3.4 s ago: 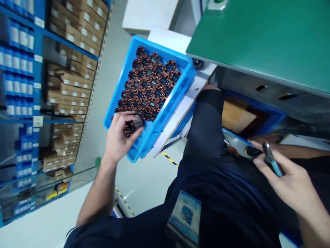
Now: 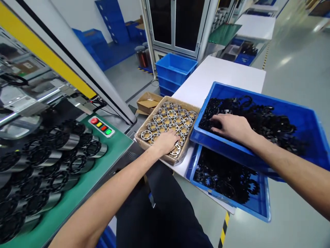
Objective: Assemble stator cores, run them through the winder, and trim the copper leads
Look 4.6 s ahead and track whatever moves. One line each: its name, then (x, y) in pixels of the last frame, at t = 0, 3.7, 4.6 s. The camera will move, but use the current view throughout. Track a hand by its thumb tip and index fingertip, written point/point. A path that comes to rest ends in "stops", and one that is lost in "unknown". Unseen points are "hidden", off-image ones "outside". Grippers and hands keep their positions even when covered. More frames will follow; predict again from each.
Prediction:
left hand: (176, 147)/(179, 143) outside outside
right hand: (212, 126)/(211, 121) outside outside

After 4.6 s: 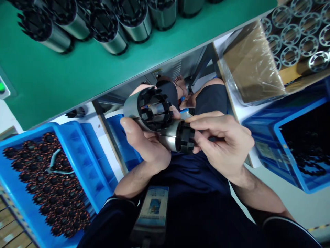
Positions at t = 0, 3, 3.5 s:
right hand: (193, 130)/(191, 123) (275, 130)/(272, 122) (284, 141)/(294, 134)

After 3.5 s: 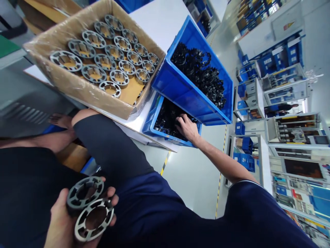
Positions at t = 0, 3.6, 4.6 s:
pair of steel stator cores: (90, 207) outside hidden

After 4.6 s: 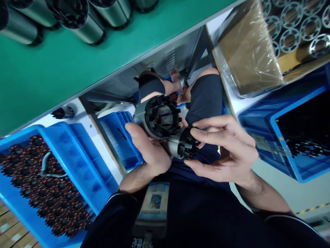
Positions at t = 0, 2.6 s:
teal-handled wire cutters: (47, 169) (27, 186)
left hand: (114, 114)/(175, 109) (45, 182)/(42, 185)

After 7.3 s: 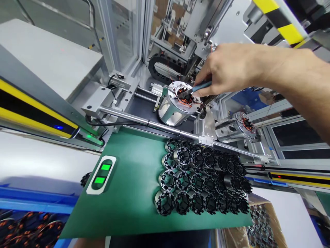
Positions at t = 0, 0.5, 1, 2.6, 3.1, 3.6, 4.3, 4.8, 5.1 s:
teal-handled wire cutters: (195, 89) outside outside (227, 199) stops
copper-wound stator: (185, 96) (185, 96) (185, 96) hidden outside (123, 211) (124, 194) stops
copper-wound stator: (246, 124) (246, 124) (246, 124) (232, 119) hidden hidden (135, 159) stops
steel stator core with black caps: hidden hidden hidden (183, 203) (183, 203) (183, 203) (190, 207) outside outside
steel stator core with black caps: (164, 203) (164, 203) (164, 203) (164, 203) (164, 203) (164, 203) (160, 198) (159, 198) (158, 197)
right hand: (192, 98)/(196, 86) (301, 226)/(306, 187) outside/(245, 227) (229, 125)/(229, 122) unknown

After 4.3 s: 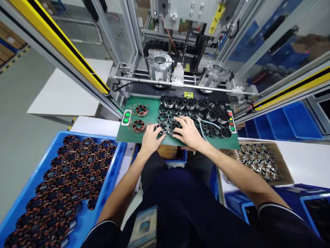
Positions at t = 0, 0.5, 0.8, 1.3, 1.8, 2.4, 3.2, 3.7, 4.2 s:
steel stator core with black caps: (176, 128) (197, 138) (203, 134) (202, 132) (229, 56) (223, 61) (220, 62) (221, 63) hidden
right hand: (173, 135)/(174, 135) (202, 139)/(196, 142) (207, 129)/(200, 121) (208, 126)/(196, 122) (217, 68)/(226, 50) (216, 74)/(219, 60) (223, 70)/(217, 58) (207, 39)/(206, 42) unknown

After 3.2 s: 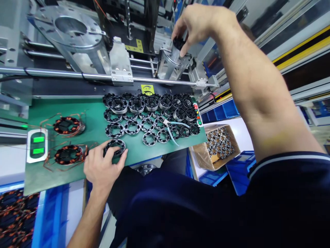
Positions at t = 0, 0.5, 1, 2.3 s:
steel stator core with black caps: (115, 151) (117, 151) (123, 160) (81, 78)
left hand: (124, 149)/(119, 149) (125, 150)/(119, 150) (127, 169)/(120, 156) (64, 195)/(46, 190)
right hand: (184, 59)/(174, 40) (155, 6)/(155, 12) unknown

